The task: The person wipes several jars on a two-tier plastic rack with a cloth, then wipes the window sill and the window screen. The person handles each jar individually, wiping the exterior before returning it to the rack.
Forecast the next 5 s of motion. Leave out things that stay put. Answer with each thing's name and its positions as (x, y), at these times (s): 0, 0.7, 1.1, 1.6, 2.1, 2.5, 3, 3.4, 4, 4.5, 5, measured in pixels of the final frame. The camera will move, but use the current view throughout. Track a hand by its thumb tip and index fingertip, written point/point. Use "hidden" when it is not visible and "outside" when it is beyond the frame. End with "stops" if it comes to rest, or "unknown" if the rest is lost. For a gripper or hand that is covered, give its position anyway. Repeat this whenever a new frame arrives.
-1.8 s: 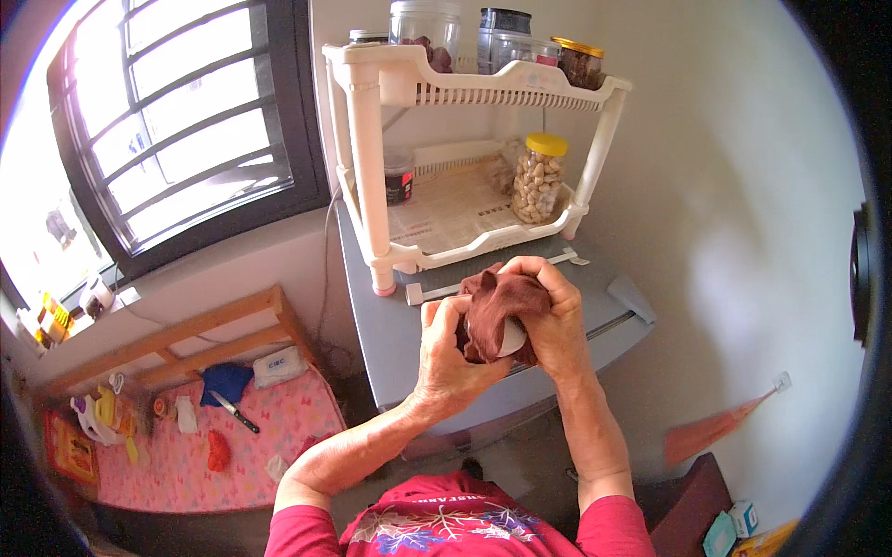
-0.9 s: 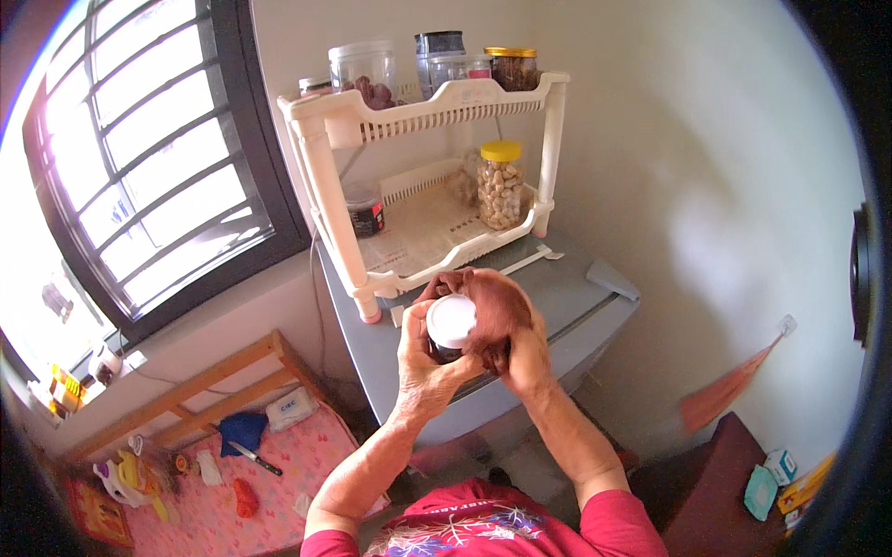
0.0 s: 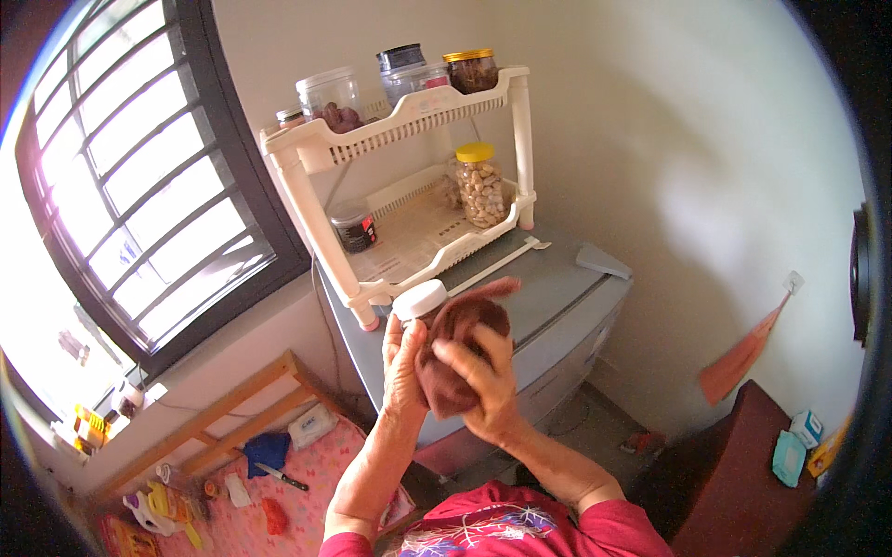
brown cloth: (457, 351) (472, 318) (474, 365) (485, 355) (505, 348) (480, 327) (450, 360) (488, 311) (464, 375) (444, 376) (448, 362)
dark jar with white lid and yellow label: (426, 317) (441, 349) (436, 344) (452, 335) (461, 356) (456, 352) (405, 331) (419, 342) (407, 342) (403, 335) (420, 331)
left hand: (421, 325)/(417, 297) (460, 348)/(422, 308) (424, 343)/(426, 310) (439, 332)/(440, 290) (509, 388)/(459, 312) (498, 383)/(468, 312) (406, 331)/(416, 300) (391, 333)/(413, 295) (383, 334)/(408, 299) (364, 327)/(389, 296) (410, 336)/(425, 310)
right hand: (448, 381)/(448, 344) (455, 320)/(453, 295) (445, 375)/(469, 329) (459, 340)/(489, 307) (472, 363)/(472, 318) (469, 333)/(459, 297) (446, 370)/(453, 329) (489, 325)/(493, 285) (477, 384)/(473, 352) (444, 393)/(435, 370) (435, 361)/(454, 319)

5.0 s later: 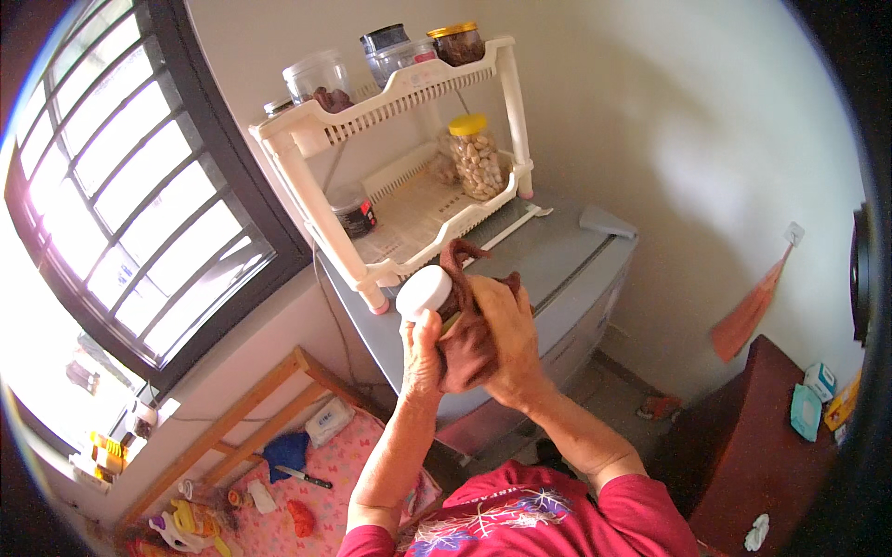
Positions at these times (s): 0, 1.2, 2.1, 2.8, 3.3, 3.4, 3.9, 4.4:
brown cloth: (468, 334) (476, 336) (486, 301) (484, 304) (489, 288) (485, 275) (483, 336) (516, 337)
dark jar with white lid and yellow label: (435, 306) hidden (454, 303) (477, 322) (489, 325) (492, 322) (437, 306) (467, 309)
left hand: (426, 312)/(437, 286) (493, 320)/(418, 274) (485, 309)/(442, 280) (515, 328)/(449, 281) (522, 339)/(443, 275) (525, 342)/(443, 275) (426, 295)/(410, 277) (443, 300)/(441, 273)
right hand: (454, 335)/(471, 289) (474, 324)/(461, 291) (490, 339)/(479, 259) (473, 317)/(461, 290) (465, 286)/(469, 281) (477, 262)/(474, 271) (479, 354)/(474, 320) (501, 339)/(518, 301)

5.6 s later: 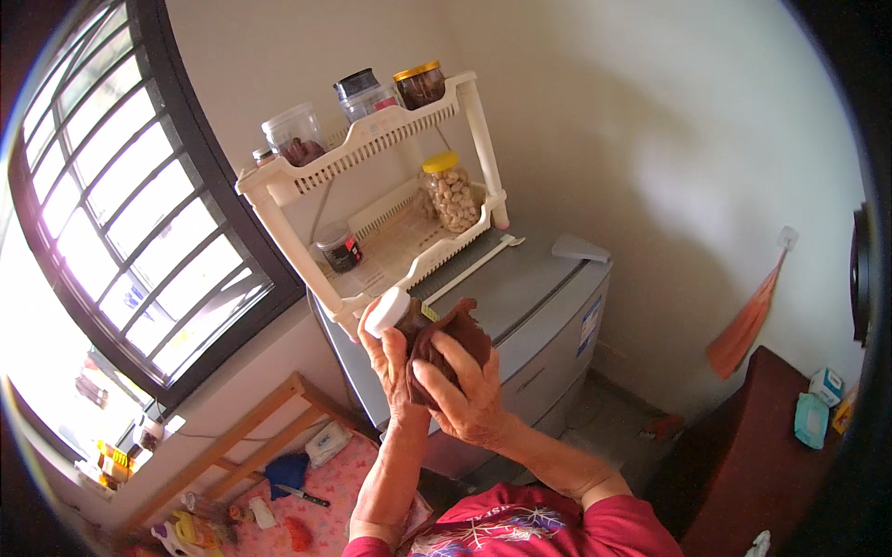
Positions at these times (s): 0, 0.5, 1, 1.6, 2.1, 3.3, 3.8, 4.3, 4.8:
brown cloth: (452, 351) (459, 353) (460, 385) (457, 335) (459, 350) (517, 308) (519, 304) (517, 307) (526, 299)
dark jar with white lid and yellow label: (406, 323) (404, 341) (418, 339) (415, 353) hidden (402, 212) stops
clear jar with red and black label: (339, 248) (339, 248) (339, 248) (339, 248) (339, 248) (339, 248) (339, 248) (339, 247) (400, 201)
left hand: (382, 332)/(384, 304) (389, 339)/(385, 319) (420, 342)/(408, 317) (388, 354)/(393, 306) (371, 262)/(375, 253) (415, 212)/(380, 207) (364, 212)/(311, 220) (347, 241)/(303, 258) (418, 209)/(360, 207)
right hand: (427, 387)/(429, 356) (459, 355)/(452, 332) (448, 399)/(459, 363) (451, 323)/(439, 300) (466, 334)/(449, 330) (523, 314)/(516, 294) (525, 306)/(517, 291) (524, 312)/(516, 292) (531, 296)/(526, 280)

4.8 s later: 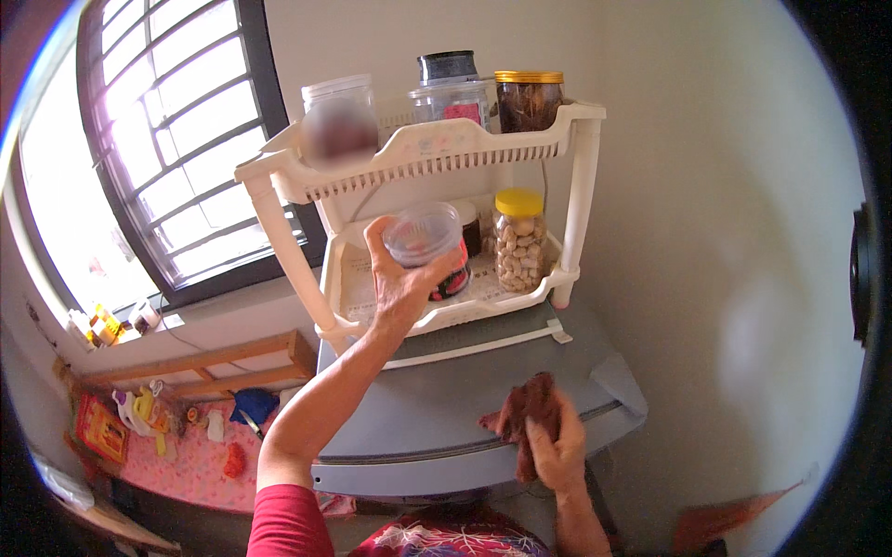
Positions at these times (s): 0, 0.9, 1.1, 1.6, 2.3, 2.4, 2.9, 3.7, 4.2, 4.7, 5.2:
brown cloth: (527, 418) (421, 348) (357, 398) (428, 360) (428, 374) (446, 380) (389, 412) (440, 415) (409, 377) (446, 417) (472, 418)
clear jar with red and black label: (429, 251) (412, 403) (421, 404) (413, 407) (401, 422) (393, 417) (373, 379) (391, 398) (362, 415) (368, 393) (387, 428)
left hand: (459, 257)/(396, 221) (447, 433)/(408, 360) (409, 406)/(410, 353) (447, 435)/(406, 363) (441, 454)/(389, 374) (435, 463)/(391, 366) (402, 401)/(398, 345) (372, 374)/(409, 346) (343, 397)/(406, 368) (348, 378)/(404, 353) (384, 450)/(435, 365)
right hand: (534, 418)/(540, 396) (421, 367)/(425, 346) (366, 452)/(350, 426) (428, 342)/(442, 329) (419, 366)/(418, 347) (443, 364)/(435, 343) (372, 428)/(390, 401) (419, 421)/(438, 396) (397, 400)/(412, 368) (411, 423)/(441, 404) (443, 435)/(463, 409)

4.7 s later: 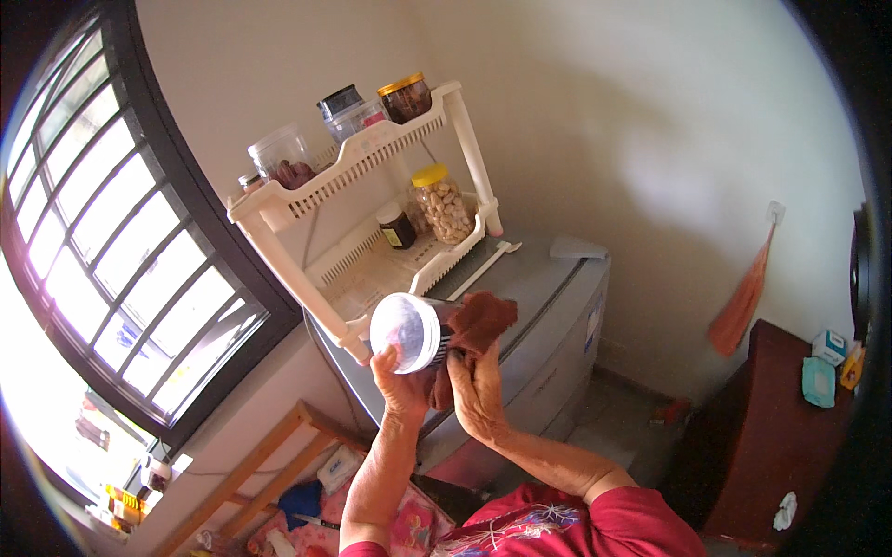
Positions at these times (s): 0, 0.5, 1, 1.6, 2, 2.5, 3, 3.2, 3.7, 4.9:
brown cloth: (477, 326) (495, 304) (442, 340) (451, 296) (484, 358) (546, 307) (444, 369) (444, 408) (512, 377) (468, 364)
clear jar with red and black label: (414, 334) (447, 346) (463, 345) (481, 343) (437, 335) (485, 325) (469, 342) (463, 349) (447, 334) (444, 379)
left hand: (389, 345)/(414, 312) (455, 367)/(443, 302) (503, 395)/(418, 300) (489, 379)/(402, 296) (426, 342)/(418, 299) (463, 370)/(443, 325) (471, 348)/(450, 311) (398, 338)/(446, 318) (417, 353)/(444, 324) (438, 375)/(420, 343)
right hand: (457, 347)/(466, 321) (485, 329)/(484, 306) (455, 378)/(455, 363) (470, 275)/(455, 282) (489, 345)/(479, 328) (530, 312)/(516, 291) (460, 394)/(435, 361) (475, 439)/(452, 422) (491, 357)/(513, 329) (452, 355)/(441, 319)

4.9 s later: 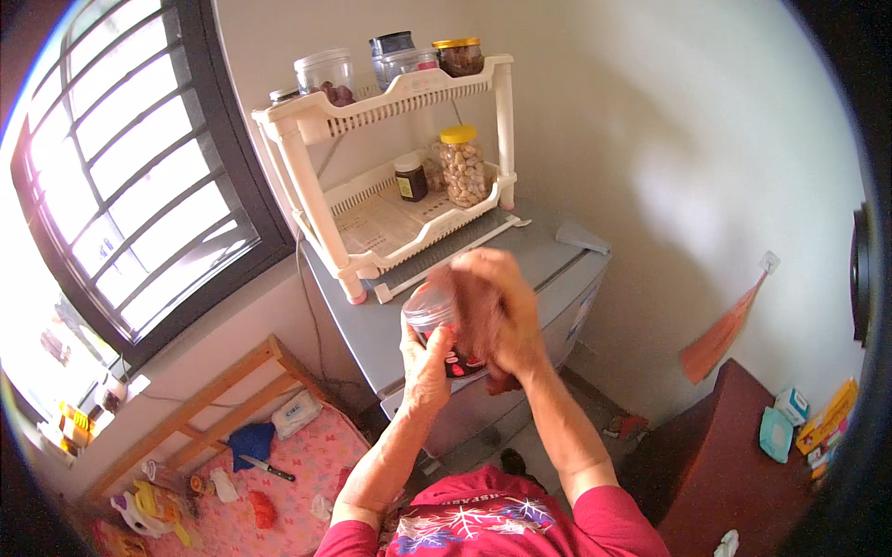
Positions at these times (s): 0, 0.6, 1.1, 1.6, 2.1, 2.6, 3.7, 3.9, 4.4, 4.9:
brown cloth: (477, 313) (503, 292) (488, 363) (507, 302) (502, 309) (507, 304) (356, 360) (359, 373) (413, 391) (408, 372)
clear jar with red and black label: (440, 329) (469, 347) (444, 278) (400, 184) (417, 200) (422, 193) stops
left hand: (441, 321)/(422, 289) (498, 390)/(429, 298) (471, 291)/(398, 243) (416, 174)/(376, 169) (433, 201)/(385, 187) (414, 233)/(404, 223) (410, 437)/(401, 422) (425, 450)/(417, 438) (432, 475)/(425, 466) (327, 499)/(329, 499)
right hand: (463, 301)/(460, 263) (516, 298)/(482, 299) (490, 327)/(468, 338) (513, 293)/(520, 289) (504, 321)/(511, 308) (511, 299)/(510, 284) (369, 369)/(352, 355) (374, 379)/(358, 367) (424, 388)/(409, 369) (411, 367)/(418, 345)

